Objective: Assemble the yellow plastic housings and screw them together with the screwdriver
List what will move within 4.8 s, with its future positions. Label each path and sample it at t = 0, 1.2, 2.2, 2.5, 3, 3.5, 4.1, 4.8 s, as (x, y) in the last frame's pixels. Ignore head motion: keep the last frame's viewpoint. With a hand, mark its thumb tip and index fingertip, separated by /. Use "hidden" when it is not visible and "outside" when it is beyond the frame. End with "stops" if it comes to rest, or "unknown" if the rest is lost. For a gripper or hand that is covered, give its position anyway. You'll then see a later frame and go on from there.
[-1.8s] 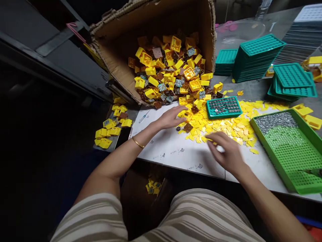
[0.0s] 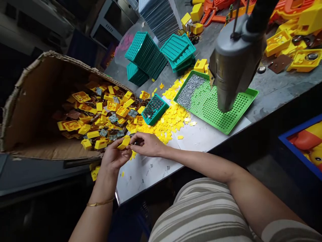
yellow plastic housing: (124, 143) (148, 137) (136, 141) (131, 140) (116, 148) (149, 148) (156, 150) (158, 150)
yellow plastic housing: hidden (163, 139) (152, 134) stops
small round black speaker: hidden (159, 135) (145, 142) (134, 152) (134, 155) (150, 149) (157, 142) (161, 146)
left hand: (125, 141)/(128, 138) (139, 134)/(148, 125) (130, 137)/(139, 134) (136, 141)/(131, 135) (115, 147)/(125, 141) (144, 151)/(150, 140) (153, 155)/(157, 144) (158, 156)/(159, 145)
right hand: (130, 148)/(130, 145) (156, 136)/(159, 133) (141, 144)/(147, 140) (131, 152)/(138, 150) (130, 156)/(137, 152) (151, 151)/(151, 147) (156, 144)/(159, 141) (160, 151)/(161, 145)

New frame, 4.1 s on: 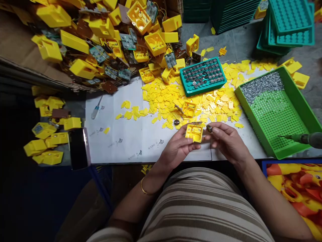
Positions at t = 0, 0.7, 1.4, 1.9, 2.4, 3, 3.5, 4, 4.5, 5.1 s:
yellow plastic housing: (194, 133) (197, 135) (195, 137) (197, 138) (198, 147) (196, 145) (198, 152) (198, 148) (196, 142) (199, 140)
small round black speaker: (209, 128) (207, 134) (200, 141) (201, 146) (201, 151) (199, 153) (197, 156) (198, 152) hidden hidden
small circuit board: hidden hidden hidden hidden (206, 132) (211, 132) (208, 133) (203, 130) (204, 139) (205, 153)
left hand: (195, 140)/(194, 125) (201, 143)/(194, 127) (200, 143)/(195, 129) (202, 145)/(197, 130) (205, 155)/(202, 139) (204, 148)/(199, 140) (206, 143)/(203, 148) (204, 140)/(204, 142) (196, 136)/(202, 131) (198, 137)/(205, 129)
right hand: (210, 130)/(208, 127) (205, 138)/(205, 131) (203, 144)/(199, 139) (203, 144)/(199, 144) (208, 134)/(203, 125) (204, 136)/(201, 125) (205, 137)/(200, 127) (205, 137)/(205, 131) (205, 149)/(199, 148) (211, 155)/(206, 155)

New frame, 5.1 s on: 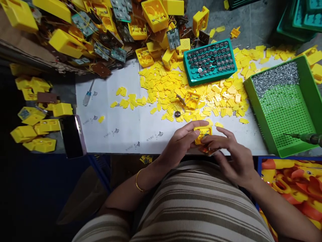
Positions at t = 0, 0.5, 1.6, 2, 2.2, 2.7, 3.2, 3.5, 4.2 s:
electric screwdriver: (314, 139) (314, 139) (314, 139) (314, 139) (314, 139) (314, 139) outside outside outside
yellow plastic housing: (202, 135) (203, 136) (202, 138) (202, 137) (203, 139) (203, 136) (231, 132) (241, 135) (247, 134)
small circuit board: (207, 149) (203, 153) (203, 146) (202, 143) (203, 143) (203, 136) (231, 132) (241, 135) (247, 134)
left hand: (201, 132)/(208, 124) (205, 138)/(209, 126) (203, 146)/(209, 132) (200, 139)/(207, 128) (205, 145)/(210, 130) (204, 136)/(205, 124) (235, 132)/(230, 121) (250, 135)/(240, 124) (257, 133)/(245, 126)
right hand: (214, 151)/(209, 151) (211, 154)/(203, 153) (216, 153)/(201, 147) (215, 149)/(202, 141) (215, 145)/(203, 137) (219, 141)/(211, 130) outside outside outside

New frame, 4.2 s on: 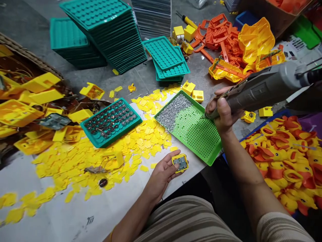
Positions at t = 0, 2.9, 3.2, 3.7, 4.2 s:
electric screwdriver: (262, 89) (237, 142) stops
yellow plastic housing: (180, 163) (149, 193) (125, 211) (118, 207) (110, 207)
left hand: (182, 162)/(180, 152) (147, 203)/(151, 173) (123, 223)/(130, 190) (115, 216)/(127, 187) (110, 216)/(119, 188)
right hand: (220, 100)/(214, 88) (148, 163)/(144, 150) (92, 136)/(89, 133) (96, 134)/(99, 136) (105, 139)/(108, 143)

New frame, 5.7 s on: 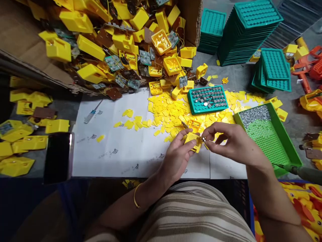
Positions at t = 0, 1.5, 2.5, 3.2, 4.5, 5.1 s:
yellow plastic housing: (194, 142) (188, 135) (196, 138) (198, 144) (200, 152) (195, 156)
left hand: (196, 140)/(192, 131) (189, 133)/(190, 125) (198, 137)/(198, 128) (199, 141)/(201, 134) (202, 156)/(196, 144) (198, 157)/(195, 147)
right hand: (207, 143)/(203, 140) (205, 104)/(204, 104) (204, 140)/(201, 141) (201, 144)/(199, 134) (208, 155)/(205, 150) (203, 132)/(201, 134)

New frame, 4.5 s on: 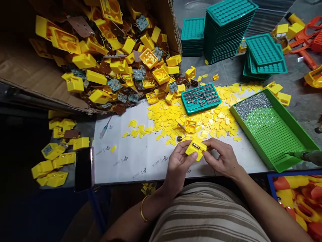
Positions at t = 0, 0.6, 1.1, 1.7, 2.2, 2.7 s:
electric screwdriver: (311, 157) (311, 157) (311, 157) (311, 157) (311, 157) outside
yellow plastic housing: (196, 149) (193, 154) (200, 145) (200, 144) (205, 148) (232, 153)
flat yellow battery cover: hidden hidden (210, 139) (200, 142) (205, 146) (234, 151)
left hand: (197, 153)/(192, 142) (196, 155)/(194, 146) (197, 144)/(198, 138) (203, 145)/(200, 139) (209, 148)/(206, 142) (234, 150)/(232, 146)
right hand: (204, 151)/(201, 146) (200, 130)/(199, 132) (210, 139)/(209, 137) (205, 145)/(202, 145) (212, 153)/(207, 145) outside

